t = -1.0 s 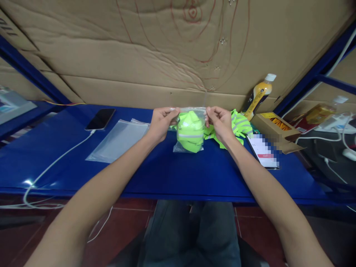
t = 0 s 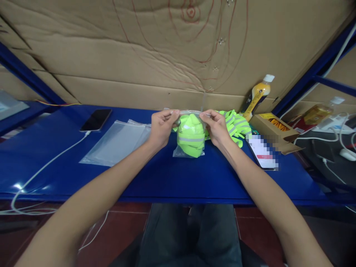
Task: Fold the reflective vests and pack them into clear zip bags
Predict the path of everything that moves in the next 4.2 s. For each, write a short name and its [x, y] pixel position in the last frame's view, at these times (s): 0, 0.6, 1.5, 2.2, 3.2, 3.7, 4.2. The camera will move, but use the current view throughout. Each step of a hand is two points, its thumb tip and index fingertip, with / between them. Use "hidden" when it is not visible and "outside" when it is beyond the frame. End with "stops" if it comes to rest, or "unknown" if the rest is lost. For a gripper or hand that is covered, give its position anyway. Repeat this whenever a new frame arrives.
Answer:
neon reflective vest in clear zip bag: [191, 134] [192, 136] [192, 137] [188, 136] [190, 132] [181, 120] [198, 113]
left hand: [184, 110]/[182, 116] [189, 115]/[186, 116] [199, 126]/[196, 124] [190, 116]/[187, 122] [196, 123]/[193, 122] [184, 107]/[183, 112] [181, 125]/[184, 116]
right hand: [198, 113]/[201, 118] [195, 114]/[196, 114] [193, 116]/[195, 116] [192, 115]/[192, 124] [197, 113]/[196, 119] [180, 129]/[183, 121] [196, 114]/[204, 115]

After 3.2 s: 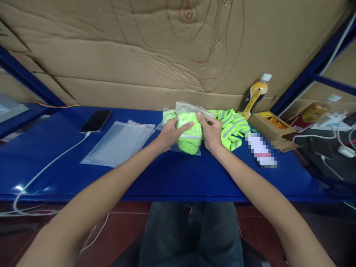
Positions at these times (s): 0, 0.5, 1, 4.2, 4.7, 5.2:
neon reflective vest in clear zip bag: [189, 131] [180, 119] [197, 112] [184, 117] stops
neon reflective strap vest with black buckle: [230, 126] [230, 126] [230, 126] hidden [170, 85] [188, 112]
left hand: [195, 122]/[192, 121] [183, 107]/[182, 111] [181, 125]/[184, 116] unknown
right hand: [196, 112]/[196, 118] [179, 128]/[182, 121] [195, 113]/[203, 114] [193, 105]/[192, 105] [222, 78]/[228, 53] [208, 85]/[206, 60]

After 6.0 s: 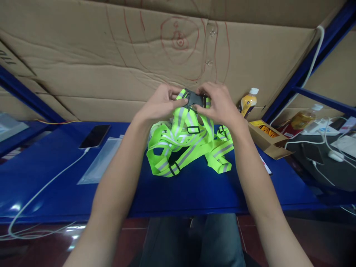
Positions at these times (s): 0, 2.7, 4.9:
neon reflective strap vest with black buckle: [182, 136] [166, 163] hidden
left hand: [190, 104]/[188, 99] [137, 54]/[148, 58] unknown
right hand: [192, 107]/[193, 98] [209, 63]/[223, 83] unknown

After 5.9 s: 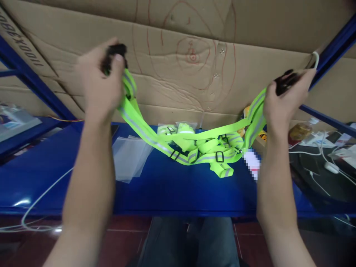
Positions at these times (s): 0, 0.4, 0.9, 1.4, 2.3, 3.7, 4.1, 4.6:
neon reflective strap vest with black buckle: [192, 147] [197, 146] [199, 148] [202, 149] [196, 136] [190, 135] [192, 134] [191, 131]
left hand: [133, 61]/[131, 48] [188, 102]/[193, 97] [194, 109]/[200, 95] [199, 109]/[203, 91] [199, 103]/[196, 99] [198, 104]/[190, 111] [200, 122]/[196, 114] [197, 107]/[190, 113]
right hand: [274, 90]/[284, 74] [218, 102]/[216, 82] [209, 108]/[211, 93] [201, 118]/[201, 89] [212, 108]/[208, 92] [204, 111]/[197, 109] [203, 126]/[205, 119] [202, 115]/[194, 113]

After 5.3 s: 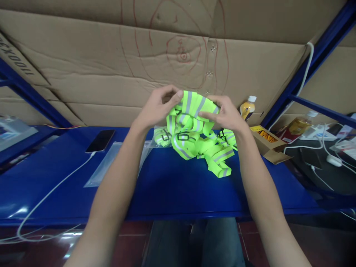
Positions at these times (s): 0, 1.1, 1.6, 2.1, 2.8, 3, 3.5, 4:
neon reflective strap vest with black buckle: [190, 122] [191, 126] [191, 115] [181, 114] [192, 120] [188, 113] [192, 119] [187, 112]
left hand: [187, 93]/[182, 101] [198, 116]/[190, 118] [189, 104]/[188, 113] [187, 109]/[182, 106] [198, 116]/[195, 113] [187, 92]/[189, 115] [195, 127]/[194, 114] [192, 108]/[189, 112]
right hand: [194, 115]/[205, 113] [195, 121]/[200, 120] [197, 110]/[190, 106] [186, 118]/[180, 99] [193, 122]/[201, 123] [196, 114]/[190, 111] [194, 131]/[198, 125] [191, 117]/[182, 100]

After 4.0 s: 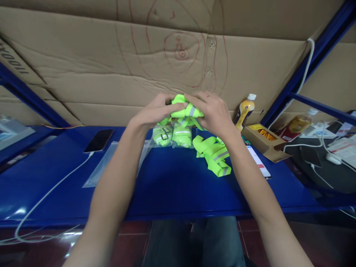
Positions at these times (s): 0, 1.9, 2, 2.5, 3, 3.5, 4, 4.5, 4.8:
neon reflective strap vest with black buckle: [186, 111] [187, 113] [188, 110] [191, 112] [189, 99] [187, 96] [187, 141] [192, 139] [191, 142]
left hand: [191, 106]/[188, 110] [190, 104]/[187, 109] [188, 110]/[187, 103] [198, 122]/[199, 105] [189, 79]/[193, 90] [192, 100]/[189, 86] [177, 131]/[190, 123] [175, 129]/[180, 123] [201, 144]/[187, 135]
right hand: [190, 116]/[180, 98] [193, 115]/[185, 103] [191, 120]/[184, 100] [194, 126]/[201, 121] [201, 105]/[192, 89] [201, 89]/[192, 82] [186, 130]/[185, 128] [191, 133]/[194, 128] [203, 131]/[193, 134]

